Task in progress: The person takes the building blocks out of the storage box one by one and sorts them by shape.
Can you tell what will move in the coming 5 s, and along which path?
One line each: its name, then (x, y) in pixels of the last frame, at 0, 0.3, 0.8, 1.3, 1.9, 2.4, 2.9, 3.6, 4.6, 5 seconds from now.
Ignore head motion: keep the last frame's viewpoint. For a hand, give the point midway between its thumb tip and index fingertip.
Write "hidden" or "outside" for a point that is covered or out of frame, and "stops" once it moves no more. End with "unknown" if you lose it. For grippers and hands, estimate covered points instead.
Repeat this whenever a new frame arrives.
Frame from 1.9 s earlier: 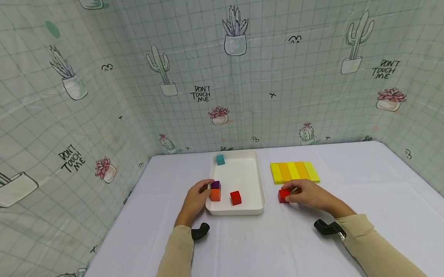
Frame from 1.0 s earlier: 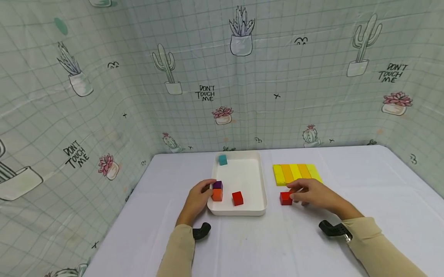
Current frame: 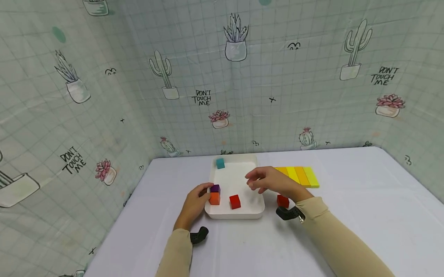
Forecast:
red cube block: (235, 202) (235, 202) (235, 202) (234, 202) (235, 202) (235, 194) (238, 186) (253, 183) (283, 180) (290, 181)
right hand: (250, 182) (243, 184) (236, 194) (236, 200) (237, 200) (237, 193) (240, 185) (255, 181) (285, 178) (292, 179)

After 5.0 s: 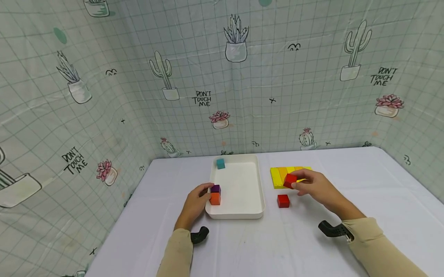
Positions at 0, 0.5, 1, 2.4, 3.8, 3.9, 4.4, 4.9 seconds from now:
red cube block: (290, 181) (296, 186) (297, 191) (295, 200) stops
right hand: (292, 179) (297, 183) (298, 189) (295, 198) (296, 185) (293, 182) (258, 179) (240, 178)

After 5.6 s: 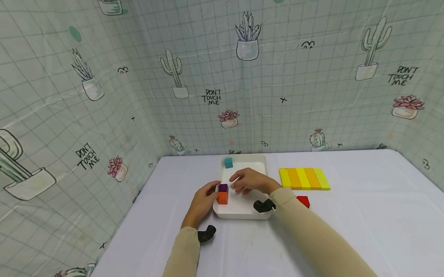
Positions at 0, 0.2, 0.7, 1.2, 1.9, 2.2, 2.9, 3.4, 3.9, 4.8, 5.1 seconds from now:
purple cube block: (223, 188) (223, 188) (223, 188) (223, 187) (224, 187) (224, 186) (242, 177) (252, 175) (266, 175) (298, 181) (306, 182)
right hand: (232, 184) (230, 184) (229, 187) (228, 187) (229, 187) (229, 186) (246, 177) (256, 174) (270, 172) (302, 177) (309, 179)

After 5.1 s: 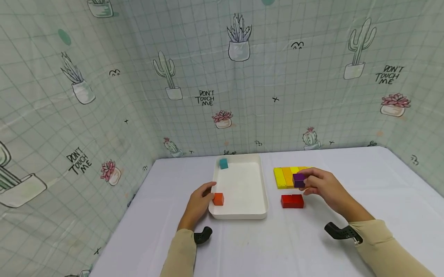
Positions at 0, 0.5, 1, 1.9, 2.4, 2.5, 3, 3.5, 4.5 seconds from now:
purple cube block: (299, 180) (308, 184) (311, 190) (309, 199) stops
right hand: (302, 177) (311, 181) (313, 187) (310, 195) (310, 197) (310, 198) (311, 198) (310, 196) (279, 175)

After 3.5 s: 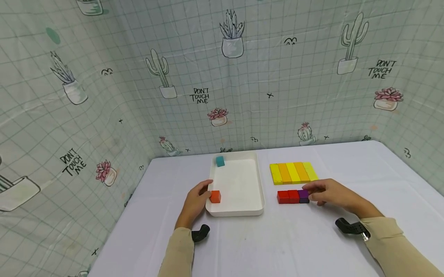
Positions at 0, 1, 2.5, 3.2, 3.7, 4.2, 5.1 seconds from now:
orange cube block: (215, 196) (215, 196) (215, 196) (216, 196) (222, 188) (231, 179) (259, 174)
right hand: (305, 192) (274, 172) (224, 188) (221, 195) (226, 188) (234, 177) (261, 171)

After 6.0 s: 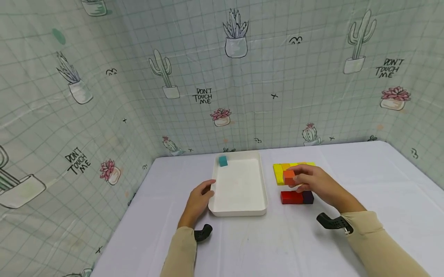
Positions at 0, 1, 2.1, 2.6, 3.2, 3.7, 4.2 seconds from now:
orange cube block: (289, 178) (312, 183) (318, 195) (318, 196) (318, 197) (318, 197) hidden
right hand: (292, 174) (314, 178) (320, 191) (319, 191) (320, 182) (298, 163) (264, 158)

